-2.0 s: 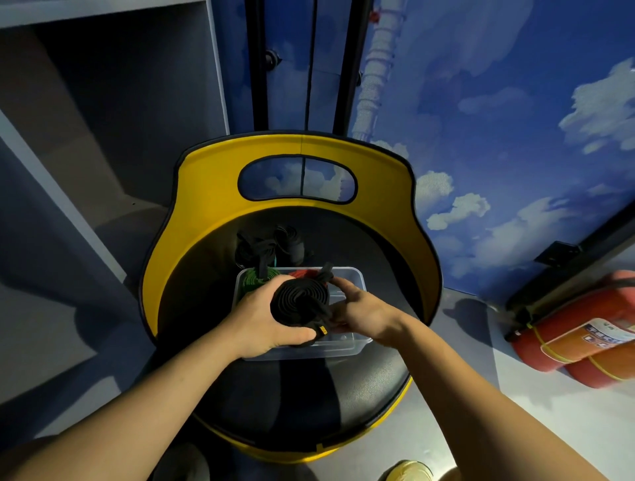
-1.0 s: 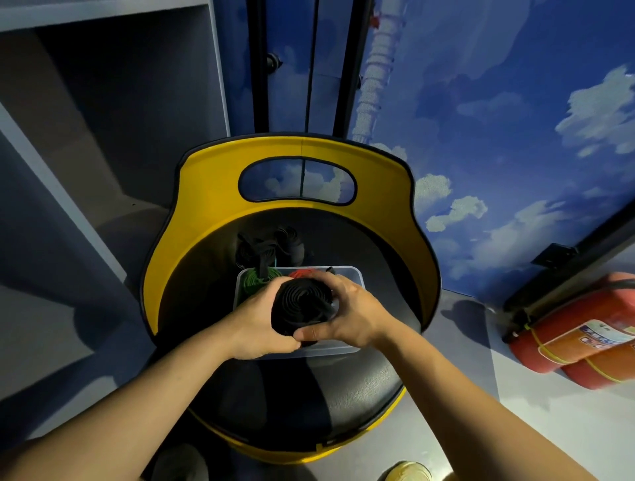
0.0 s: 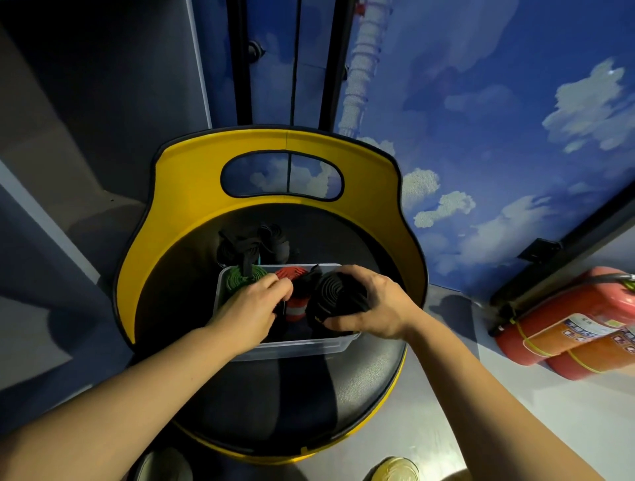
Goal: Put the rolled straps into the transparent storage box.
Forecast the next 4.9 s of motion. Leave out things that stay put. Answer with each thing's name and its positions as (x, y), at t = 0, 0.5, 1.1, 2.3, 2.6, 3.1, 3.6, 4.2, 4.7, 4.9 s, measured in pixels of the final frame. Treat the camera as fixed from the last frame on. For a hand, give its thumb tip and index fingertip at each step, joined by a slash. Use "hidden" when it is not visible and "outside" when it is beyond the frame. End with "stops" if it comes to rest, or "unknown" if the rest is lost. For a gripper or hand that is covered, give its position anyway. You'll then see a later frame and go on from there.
rolled black strap with yellow tag: (336, 299) (338, 301) (339, 300) (326, 297) (321, 298) (322, 301) (318, 304) (321, 309) (321, 312) (314, 312)
left hand: (270, 312)/(286, 301) (273, 316)/(276, 318) (290, 308)/(286, 302) (291, 305)/(303, 295) (293, 306)/(300, 296) (293, 305)/(307, 287) (290, 305)/(307, 284) (294, 307)/(304, 284) (298, 308)/(302, 267) (298, 301)/(306, 275)
right hand: (328, 321)/(333, 271) (331, 325)/(334, 272) (336, 326)/(335, 276) (318, 319)/(313, 280) (314, 316)/(308, 275) (336, 327)/(310, 276) (328, 322)/(304, 274) (323, 332)/(314, 293) (316, 321)/(313, 289) (317, 313)/(319, 283)

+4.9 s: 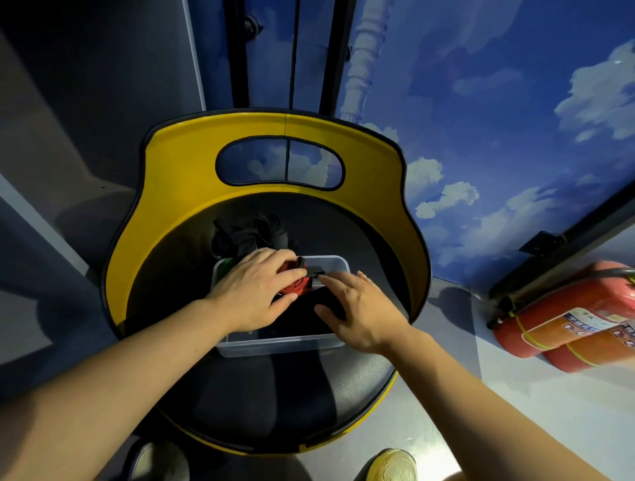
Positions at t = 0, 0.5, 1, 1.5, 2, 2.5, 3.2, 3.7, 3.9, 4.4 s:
rolled black strap with teal tag: (231, 240) (231, 240) (231, 240) (231, 240) (231, 240) (230, 239) (232, 207) (274, 267) (269, 292) (257, 297)
left hand: (297, 294)/(305, 267) (297, 294)/(302, 255) (296, 286)/(305, 256) (276, 281)/(279, 257) (216, 241)/(208, 226) (208, 242)/(217, 234) (222, 233)/(200, 189) (254, 303)/(249, 251) (246, 322)/(250, 271) (238, 327)/(236, 283)
right hand: (316, 307)/(319, 276) (317, 301)/(321, 269) (316, 307)/(323, 266) (307, 282)/(314, 252) (241, 253)/(252, 234) (244, 244)/(250, 224) (247, 238)/(256, 191) (270, 311)/(296, 261) (248, 332)/(277, 266) (255, 335)/(257, 266)

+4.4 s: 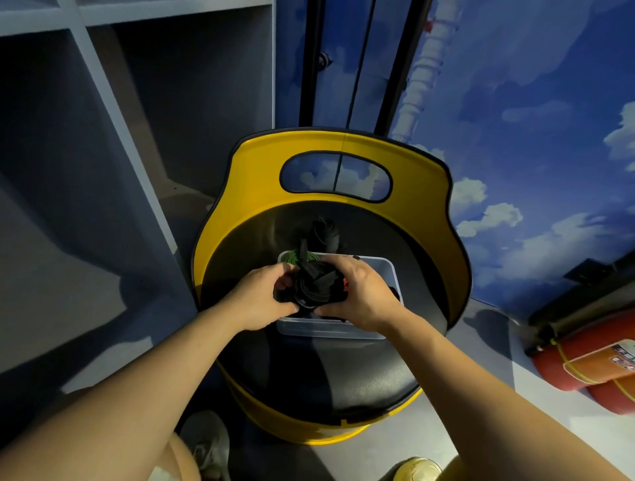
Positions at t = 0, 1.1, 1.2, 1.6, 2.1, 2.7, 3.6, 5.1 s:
rolled black strap with teal tag: (316, 284) (319, 294) (312, 294) (318, 292) (315, 298) (313, 299) (324, 309) (324, 309)
small rolled black strap: (323, 235) (323, 235) (323, 235) (323, 235) (323, 235) (323, 235) (323, 235) (390, 239)
left hand: (301, 306)/(300, 270) (314, 318)/(300, 269) (316, 317)/(304, 271) (311, 309)/(301, 267) (307, 299)/(301, 274) (312, 302)/(309, 288) (326, 244)/(319, 223) (375, 237)/(378, 222)
right hand: (316, 313)/(320, 257) (322, 317)/(316, 278) (317, 317)/(312, 273) (330, 313)/(323, 273) (326, 301)/(324, 279) (321, 304)/(321, 293) (341, 253)/(345, 232) (384, 247)/(405, 222)

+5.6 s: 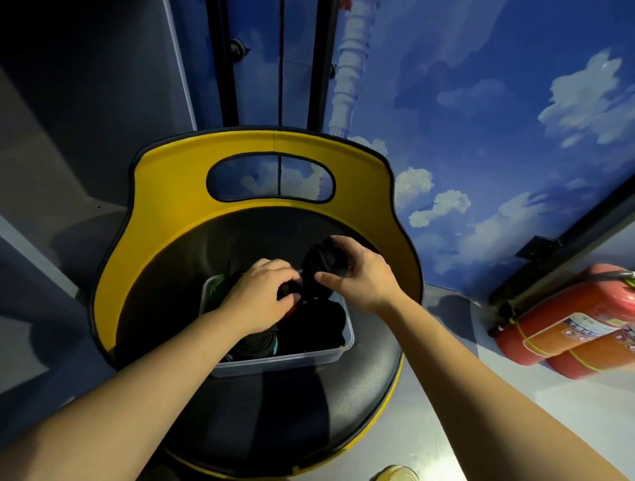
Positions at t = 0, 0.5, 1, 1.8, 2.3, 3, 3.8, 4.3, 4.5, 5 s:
small rolled black strap: (325, 264) (325, 270) (323, 270) (322, 278) (318, 279) (319, 284) (314, 288) stops
left hand: (297, 293)/(299, 276) (303, 297)/(306, 287) (305, 300)/(302, 284) (300, 302)/(302, 299) (300, 301)/(311, 298) (298, 301)/(311, 300) (297, 302)/(310, 304) (302, 305)/(305, 283) (311, 308)/(309, 263) (307, 311)/(313, 279)
right hand: (316, 274)/(329, 236) (320, 284)/(327, 246) (318, 284)/(322, 247) (318, 294)/(324, 259) (315, 296)/(320, 261) (324, 294)/(327, 274) (321, 286)/(322, 282) (328, 291)/(325, 279) (318, 305)/(322, 279) (321, 308)/(314, 289)

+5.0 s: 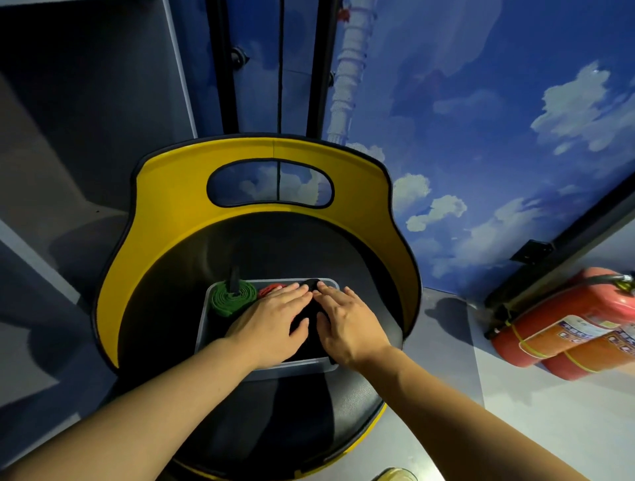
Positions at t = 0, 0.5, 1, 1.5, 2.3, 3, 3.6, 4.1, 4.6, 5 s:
left hand: (308, 316)/(313, 284) (307, 313)/(311, 278) (268, 310)/(247, 272) (266, 304)/(251, 271) (271, 312)/(253, 276) (96, 259)/(75, 192) unknown
right hand: (321, 313)/(314, 295) (310, 309)/(315, 279) (286, 313)/(303, 277) (284, 309)/(298, 278) (286, 312)/(301, 277) (155, 240)/(182, 195) unknown

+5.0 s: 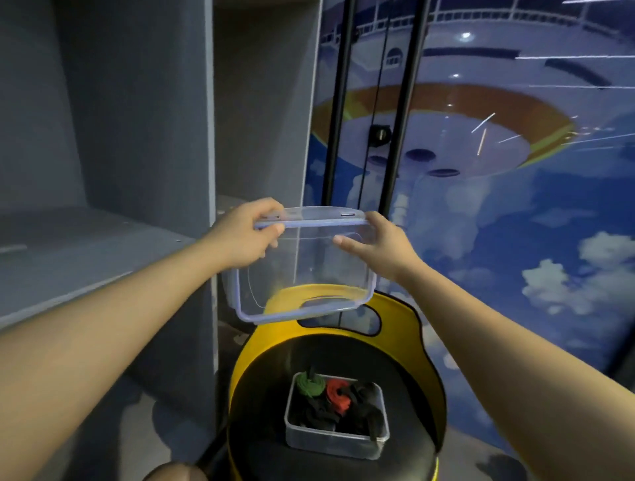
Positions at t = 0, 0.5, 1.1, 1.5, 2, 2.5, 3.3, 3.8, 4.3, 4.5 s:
transparent box lid with blue rim: (303, 264) (352, 347) (341, 384) (338, 380) (340, 392) (340, 400) (342, 386) (338, 392) (338, 399) (337, 403)
left hand: (279, 226)/(285, 225) (326, 308)/(325, 308) (301, 363)/(299, 372) (299, 361)/(297, 369) (299, 376)/(296, 383) (300, 382)/(294, 389) (305, 361)/(312, 365) (305, 362)/(310, 366) (304, 374)/(298, 375) (301, 376)/(294, 365)
right hand: (334, 237)/(352, 223) (399, 323)/(402, 325) (381, 372)/(385, 379) (374, 365)/(380, 367) (377, 381)/(381, 381) (382, 386)/(386, 381) (382, 377)/(385, 377) (378, 380)/(383, 378) stops

